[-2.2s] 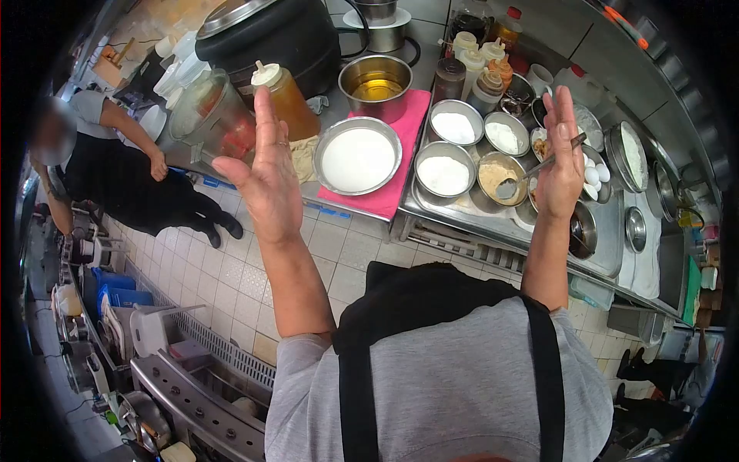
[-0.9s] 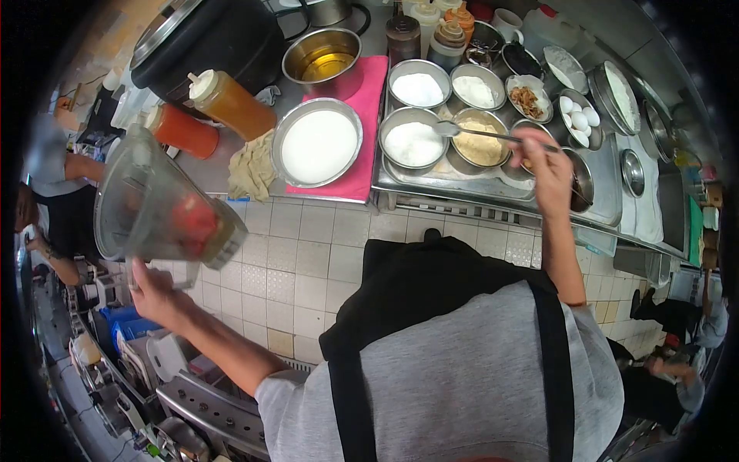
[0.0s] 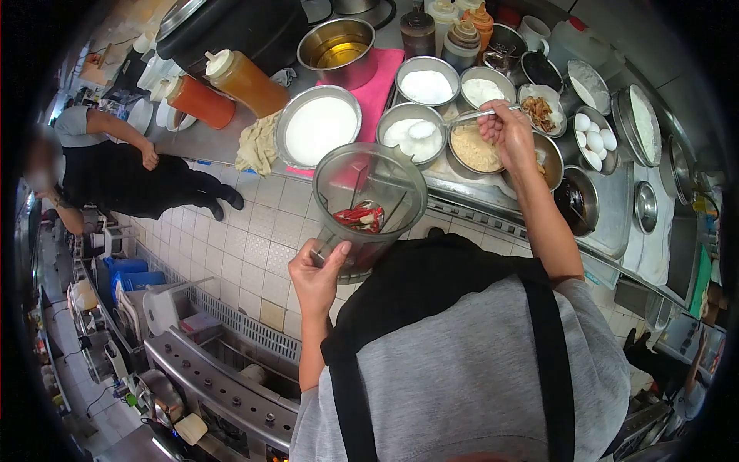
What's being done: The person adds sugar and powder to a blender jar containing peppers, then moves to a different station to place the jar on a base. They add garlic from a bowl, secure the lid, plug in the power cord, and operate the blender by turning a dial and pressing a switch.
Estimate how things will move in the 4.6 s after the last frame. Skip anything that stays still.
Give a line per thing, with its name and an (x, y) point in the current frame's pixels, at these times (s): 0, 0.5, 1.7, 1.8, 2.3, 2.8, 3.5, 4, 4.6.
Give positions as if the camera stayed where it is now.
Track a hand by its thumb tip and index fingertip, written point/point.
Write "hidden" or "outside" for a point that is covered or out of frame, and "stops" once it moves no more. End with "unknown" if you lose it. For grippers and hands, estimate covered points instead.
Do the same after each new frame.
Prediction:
long metal spoon: (464, 118) (446, 111) (442, 128) (453, 111) (451, 129) (463, 116) (455, 117) (449, 131) (443, 128)
right hand: (494, 104)/(481, 110) (466, 102)/(452, 108) (470, 122)/(452, 131) (477, 101)/(463, 108) (474, 108)/(464, 117) (497, 97)/(484, 104) (473, 111)/(464, 114) (464, 112)/(457, 123) (480, 113)/(459, 120)

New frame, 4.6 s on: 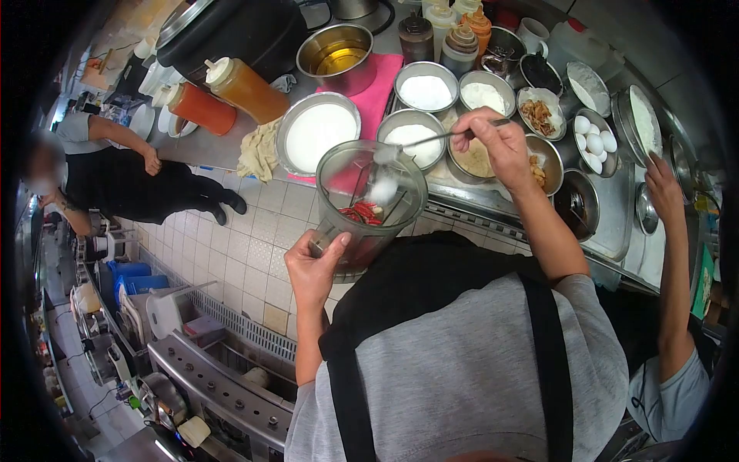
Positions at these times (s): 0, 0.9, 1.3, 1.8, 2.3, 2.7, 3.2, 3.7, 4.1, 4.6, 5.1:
clear blender jar with peppers: (367, 208) (367, 206) (365, 206) (369, 207) (398, 204) (410, 204) (417, 204) (424, 205) (429, 201) stops
long metal spoon: (440, 136) (442, 129) (446, 135) (462, 111) (524, 153) (531, 160) (513, 172) (524, 158) (529, 147) (508, 156) (544, 140)
left hand: (346, 236)/(336, 241) (346, 233)/(338, 239) (343, 233)/(336, 237) (347, 232)/(338, 237) (370, 231)/(358, 237) (380, 229)/(369, 233) unknown
right hand: (477, 121)/(456, 128) (481, 106)/(461, 116) (460, 114)/(451, 127) (497, 92)/(481, 100) (544, 146)/(534, 150) (558, 151)/(544, 154) (551, 174)/(531, 174) (546, 144)/(535, 152) (573, 139)/(555, 142) (526, 143)/(514, 150) (576, 133)/(560, 134)

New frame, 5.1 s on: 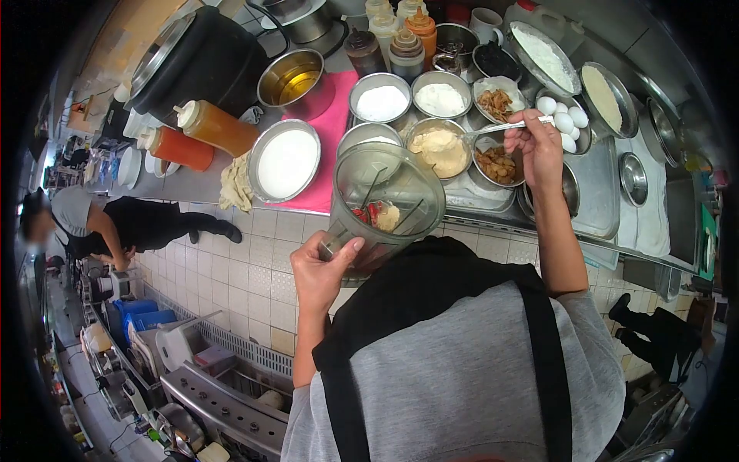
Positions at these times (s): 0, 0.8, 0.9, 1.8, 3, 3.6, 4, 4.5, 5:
clear blender jar with peppers: (383, 208) (381, 209) (381, 209) (379, 209) (324, 194) (324, 185) stops
long metal spoon: (497, 128) (487, 137) (490, 129) (475, 136) (413, 96) (391, 76) (407, 83) (423, 72) (406, 78)
left hand: (358, 239)/(346, 252) (357, 240)/(346, 247) (357, 239)/(346, 247) (354, 239)/(343, 249) (306, 221)/(304, 231) (303, 208)/(299, 213) (303, 205)/(298, 206) stops
right hand: (529, 114)/(513, 119) (509, 119)/(497, 126) (519, 112)/(506, 120) (502, 114)/(491, 124) (431, 76)/(423, 85) (425, 45)/(409, 60) (413, 71)/(410, 81) (454, 53)/(441, 60) (420, 63)/(412, 73)

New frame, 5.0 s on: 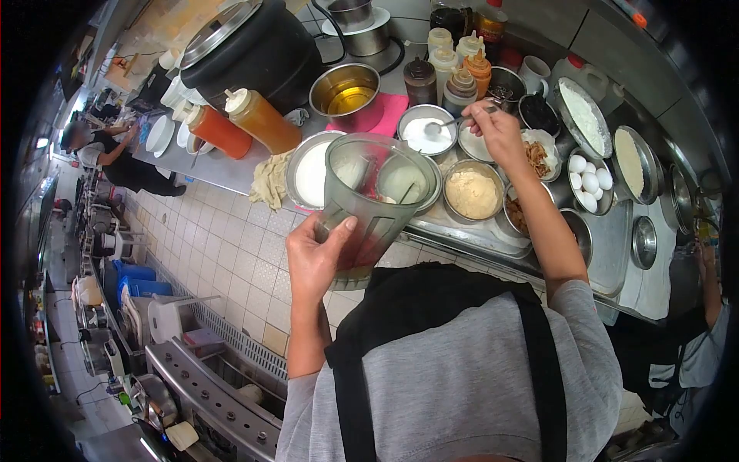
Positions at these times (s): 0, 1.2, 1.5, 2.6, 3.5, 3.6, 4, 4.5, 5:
long metal spoon: (460, 119) (451, 121) (455, 136) (446, 137) (451, 113) (458, 127) (466, 128) (450, 123) (452, 131)
right hand: (475, 109)/(465, 115) (466, 110)/(456, 116) (474, 119)/(464, 126) (464, 121)/(454, 130) (478, 103)/(461, 109) (469, 113)/(462, 120) (493, 111)/(483, 118) (489, 105)/(466, 114) (468, 115)/(459, 124)

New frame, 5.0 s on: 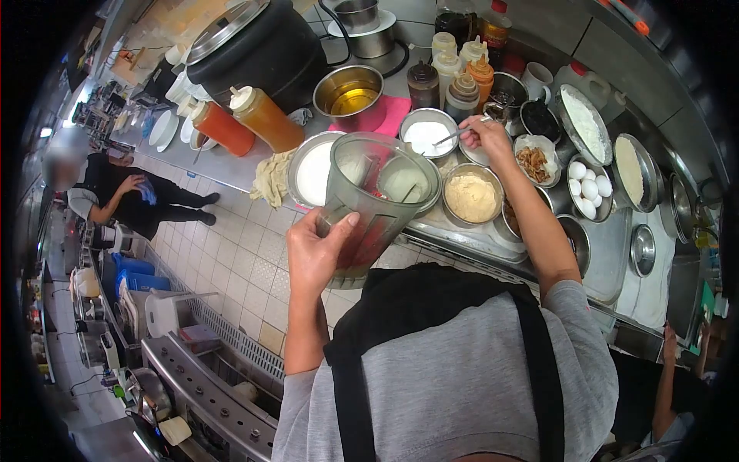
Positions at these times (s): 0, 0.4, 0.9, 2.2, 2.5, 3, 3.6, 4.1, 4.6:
long metal spoon: (453, 135) (473, 113) (457, 123) (457, 139) (463, 132) (441, 132) (469, 132) (444, 132) (459, 138)
right hand: (469, 119)/(460, 128) (503, 101)/(491, 106) (471, 112)/(464, 118) (469, 122)/(461, 133) (491, 115)/(481, 121) (478, 109)/(459, 121) (491, 115)/(480, 122) (480, 108)/(463, 116) (472, 120)/(465, 131)

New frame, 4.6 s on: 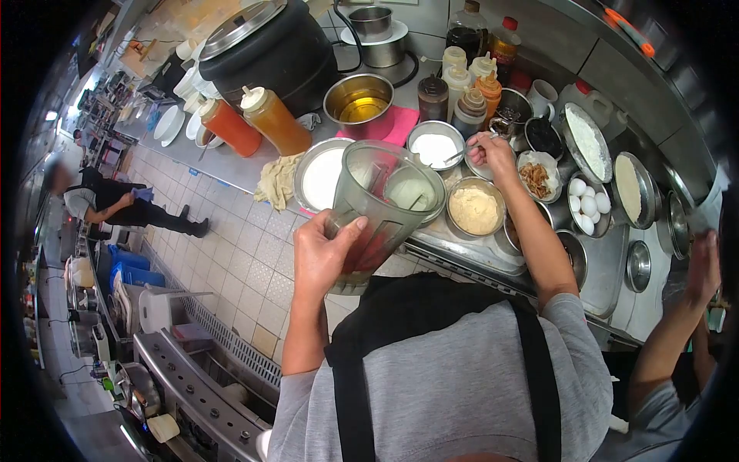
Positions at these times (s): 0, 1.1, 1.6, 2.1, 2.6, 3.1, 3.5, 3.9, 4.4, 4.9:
clear blender jar with peppers: (382, 210) (381, 207) (379, 206) (379, 204) (373, 235) (366, 268) (275, 300) (216, 281) (172, 269) (141, 273)
long metal spoon: (464, 151) (453, 146) (468, 142) (441, 165) (497, 135) (454, 158) (452, 161) (452, 161) hidden hidden
left hand: (359, 223)/(348, 221) (358, 221)/(349, 222) (357, 220)/(348, 220) (356, 220)/(349, 216) (323, 267)/(317, 282) (324, 312)/(325, 330) (253, 327)/(265, 335) (207, 294)/(214, 290) (169, 288)/(174, 292) (141, 289)/(144, 293)
right hand: (478, 134)/(471, 145) (468, 129)/(460, 139) (497, 128)/(485, 134) (464, 143)/(450, 154) (529, 130)/(513, 130) (469, 164)/(459, 150) (490, 141)/(480, 128) (418, 131)/(411, 129) (194, 185)/(208, 181) (157, 191)/(165, 196)

